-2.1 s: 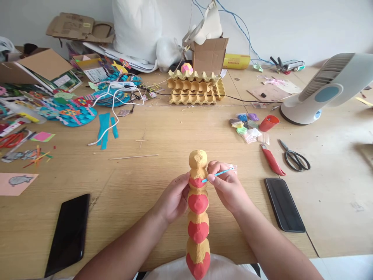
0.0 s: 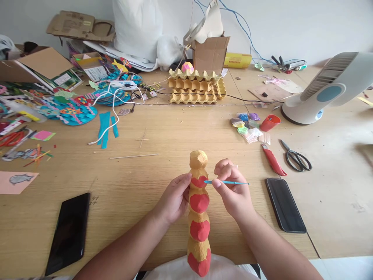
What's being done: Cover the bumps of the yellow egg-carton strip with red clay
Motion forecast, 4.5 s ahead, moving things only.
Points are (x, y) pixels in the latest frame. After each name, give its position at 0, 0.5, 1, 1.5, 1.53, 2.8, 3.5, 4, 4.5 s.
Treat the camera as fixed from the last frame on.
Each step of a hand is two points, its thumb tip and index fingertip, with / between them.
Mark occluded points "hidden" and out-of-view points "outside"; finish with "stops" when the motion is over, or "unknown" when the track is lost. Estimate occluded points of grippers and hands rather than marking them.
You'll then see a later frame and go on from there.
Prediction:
thin blue sculpting tool: (227, 183) (221, 181) (222, 180) (219, 178) (221, 177) (228, 179) (221, 179) (224, 177) (223, 177)

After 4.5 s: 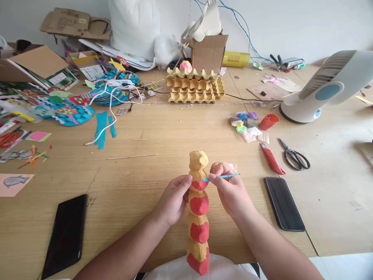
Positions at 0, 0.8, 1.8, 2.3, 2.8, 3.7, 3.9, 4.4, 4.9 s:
yellow egg-carton strip with red clay: (199, 213) (198, 213) (195, 215) (196, 217) (196, 217) (198, 200) (198, 201) (199, 203) (200, 204)
thin blue sculpting tool: (221, 177) (223, 179) (217, 178) (216, 179) (217, 178) (221, 180) (218, 186) (221, 188) (222, 186)
left hand: (192, 174)/(195, 188) (191, 173)/(196, 185) (190, 170)/(199, 176) (191, 173)/(201, 178) (191, 173)/(201, 178) (187, 170)/(190, 181) (190, 171)/(195, 179) (192, 173)/(195, 182) (192, 175)/(198, 186)
right hand: (208, 173)/(220, 182) (206, 174)/(218, 183) (209, 176)/(216, 185) (207, 176)/(213, 181) (208, 175)/(215, 182) (206, 176)/(214, 183) (202, 182)/(209, 187) (205, 180)/(209, 187) (207, 179)/(212, 186)

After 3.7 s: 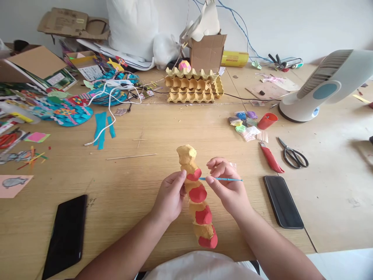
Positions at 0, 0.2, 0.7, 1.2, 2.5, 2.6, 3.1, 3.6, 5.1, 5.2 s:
thin blue sculpting tool: (220, 179) (218, 185) (221, 186) (221, 185) (217, 187) (217, 187) (219, 187) (220, 185) (223, 173) (224, 172)
left hand: (187, 169)/(190, 180) (190, 170)/(195, 178) (191, 172)/(195, 181) (192, 174)/(198, 185) (192, 173)/(195, 185) (192, 173)/(195, 185) (193, 175)/(194, 188) (194, 175)/(195, 188) (191, 172)/(193, 186) (190, 169)/(192, 183)
right hand: (206, 175)/(213, 182) (201, 180)/(209, 186) (205, 179)/(209, 185) (207, 178)/(212, 185) (204, 178)/(209, 186) (205, 178)/(209, 186) (206, 177)/(210, 186) (207, 176)/(212, 185) (214, 172)/(220, 178) (216, 170)/(222, 177)

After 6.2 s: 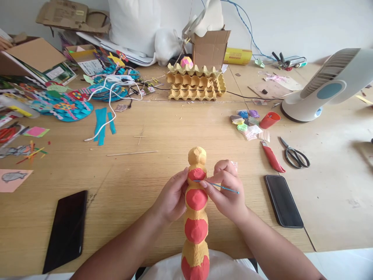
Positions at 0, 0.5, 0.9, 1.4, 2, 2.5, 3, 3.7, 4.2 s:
thin blue sculpting tool: (217, 186) (219, 188) (219, 187) (221, 185) (223, 179) (223, 177) (224, 175) (228, 174) (220, 181)
left hand: (191, 166)/(196, 176) (193, 167)/(200, 176) (193, 167)/(200, 176) (192, 168)/(200, 179) (194, 169)/(199, 182) (195, 170)/(201, 181) (198, 171)/(200, 183) (195, 168)/(196, 182) (193, 169)/(195, 179)
right hand: (203, 179)/(208, 186) (206, 178)/(208, 185) (207, 178)/(209, 186) (208, 177)/(211, 185) (207, 173)/(217, 182) (207, 171)/(218, 180) (208, 171)/(219, 180) (216, 170)/(221, 176) (205, 177)/(212, 184)

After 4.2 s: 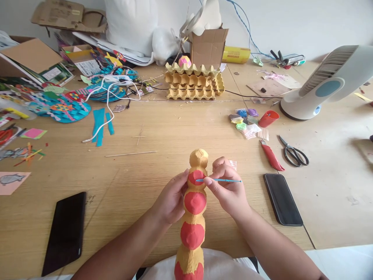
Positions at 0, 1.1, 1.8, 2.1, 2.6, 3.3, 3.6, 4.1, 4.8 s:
yellow egg-carton strip with red clay: (194, 215) (197, 217) (198, 217) (198, 218) (198, 218) (195, 209) (196, 207) (199, 199) (200, 196)
thin blue sculpting tool: (219, 180) (223, 174) (221, 178) (222, 177) (222, 175) (224, 171) (221, 181) (219, 185) (223, 183)
left hand: (192, 168)/(194, 178) (195, 169)/(196, 184) (196, 170)/(199, 182) (196, 171)/(199, 184) (196, 171)/(198, 183) (189, 166)/(193, 180) (192, 167)/(196, 179) (191, 172)/(192, 188) (193, 175)/(192, 191)
right hand: (204, 177)/(211, 184) (207, 170)/(218, 179) (206, 172)/(215, 181) (206, 171)/(217, 181) (206, 170)/(217, 180) (213, 167)/(217, 175) (205, 177)/(208, 182) (204, 176)/(208, 183) (209, 174)/(215, 185)

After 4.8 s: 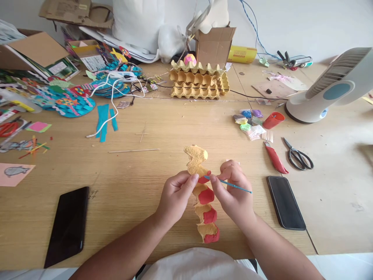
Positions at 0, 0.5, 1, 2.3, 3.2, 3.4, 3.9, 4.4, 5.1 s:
thin blue sculpting tool: (228, 184) (226, 179) (226, 180) (234, 178) (229, 183) (228, 187) (228, 182) (225, 187) (221, 190)
left hand: (196, 174)/(195, 190) (195, 173)/(196, 186) (196, 172)/(195, 185) (195, 172)/(196, 187) (196, 172)/(199, 184) (196, 172)/(198, 184) (195, 173)/(199, 184) (195, 173)/(194, 188) (196, 172)/(192, 191)
right hand: (213, 174)/(219, 185) (211, 172)/(220, 183) (209, 173)/(219, 183) (218, 171)/(224, 179) (211, 175)/(221, 186) (211, 178)/(219, 187) (211, 175)/(219, 184) (208, 178)/(217, 188) (206, 179)/(209, 189)

